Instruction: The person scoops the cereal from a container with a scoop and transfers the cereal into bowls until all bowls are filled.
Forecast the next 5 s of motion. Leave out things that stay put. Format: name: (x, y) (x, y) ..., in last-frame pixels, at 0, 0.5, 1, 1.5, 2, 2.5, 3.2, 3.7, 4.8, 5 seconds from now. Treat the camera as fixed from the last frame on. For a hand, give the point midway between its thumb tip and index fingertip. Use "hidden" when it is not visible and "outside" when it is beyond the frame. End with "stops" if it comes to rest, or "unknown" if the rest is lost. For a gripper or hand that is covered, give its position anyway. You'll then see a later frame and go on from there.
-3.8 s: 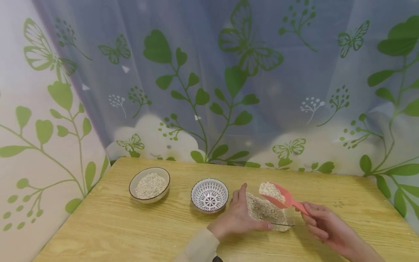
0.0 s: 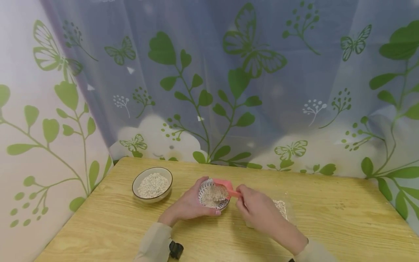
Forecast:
pink plastic scoop: (225, 189) (225, 188) (224, 189) (230, 190) (235, 189) (249, 190) (277, 198) (284, 202) stops
left hand: (214, 190) (214, 190) (214, 189) (214, 189) (217, 190) (226, 192) (243, 194) (260, 195) (259, 199) (258, 199)
right hand: (235, 194) (238, 196) (237, 196) (244, 192) (251, 192) (267, 194) (293, 200) (300, 197) (294, 198) (293, 196)

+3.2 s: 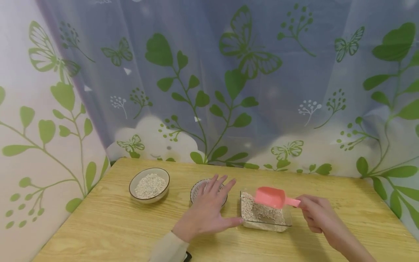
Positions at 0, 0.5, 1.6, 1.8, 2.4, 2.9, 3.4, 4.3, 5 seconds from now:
pink plastic scoop: (274, 198) (280, 202) (282, 202) (280, 202) (270, 200) (269, 205) (278, 208) (272, 213) (267, 208)
left hand: (239, 194) (256, 195) (255, 199) (254, 198) (254, 197) (258, 199) stops
right hand: (289, 200) (295, 197) (290, 198) (289, 195) (282, 191) (278, 197) (289, 201) (290, 212) (281, 209)

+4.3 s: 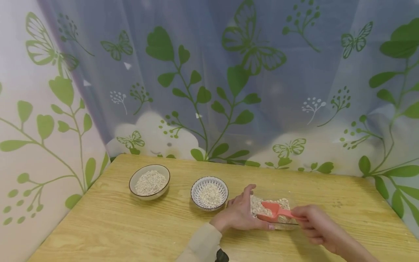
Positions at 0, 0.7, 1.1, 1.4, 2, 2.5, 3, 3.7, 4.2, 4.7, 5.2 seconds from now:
pink plastic scoop: (273, 212) (268, 206) (268, 206) (268, 206) (277, 204) (290, 196) (291, 195) (294, 194) (294, 188) (282, 180) (263, 175)
left hand: (262, 199) (262, 199) (261, 199) (262, 199) (262, 199) (262, 200) (261, 199) (264, 188) (241, 177) (220, 176) (212, 185)
right hand: (291, 211) (282, 207) (282, 207) (281, 207) (294, 208) (307, 206) (308, 205) (311, 205) (310, 200) (297, 190) (279, 184)

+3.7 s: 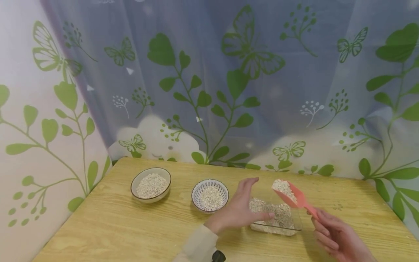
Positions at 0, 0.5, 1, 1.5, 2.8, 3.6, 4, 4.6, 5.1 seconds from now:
pink plastic scoop: (294, 196) (293, 190) (282, 182) (262, 177) (224, 189) (222, 185) (222, 186) (223, 188) (226, 191)
left hand: (264, 190) (241, 179) (221, 178) (213, 187) stops
right hand: (310, 207) (309, 202) (297, 192) (279, 186) (234, 188) (234, 192) (237, 195) (234, 195) (240, 191)

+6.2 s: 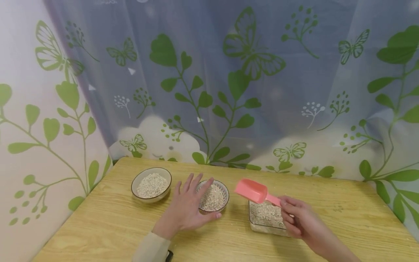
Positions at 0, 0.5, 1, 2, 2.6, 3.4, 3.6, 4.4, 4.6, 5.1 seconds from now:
pink plastic scoop: (255, 192) (280, 198) (291, 207) (295, 209) (289, 205) (278, 206) (273, 205) (273, 214) (279, 214) (287, 214)
left hand: (217, 191) (226, 193) (241, 196) (265, 202) (262, 201) stops
right hand: (273, 196) (297, 204) (311, 210) (303, 202) (288, 200) (289, 199) (284, 199) (285, 204) (290, 203) (298, 198)

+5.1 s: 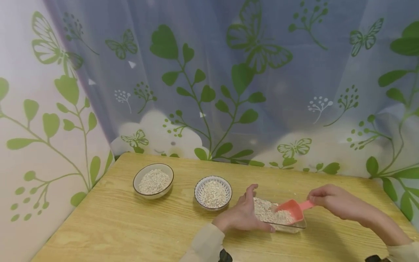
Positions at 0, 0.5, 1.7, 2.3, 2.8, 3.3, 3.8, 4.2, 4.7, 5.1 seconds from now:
pink plastic scoop: (291, 212) (289, 213) (272, 208) (272, 204) (281, 202) (297, 192) (301, 190) (306, 189) (299, 187) (286, 183)
left hand: (264, 200) (263, 200) (263, 200) (264, 200) (264, 201) (263, 201) (260, 190) (239, 173) (220, 181) (215, 185)
right hand: (302, 196) (302, 205) (288, 208) (286, 204) (298, 205) (312, 202) (315, 200) (319, 200) (313, 198) (302, 193)

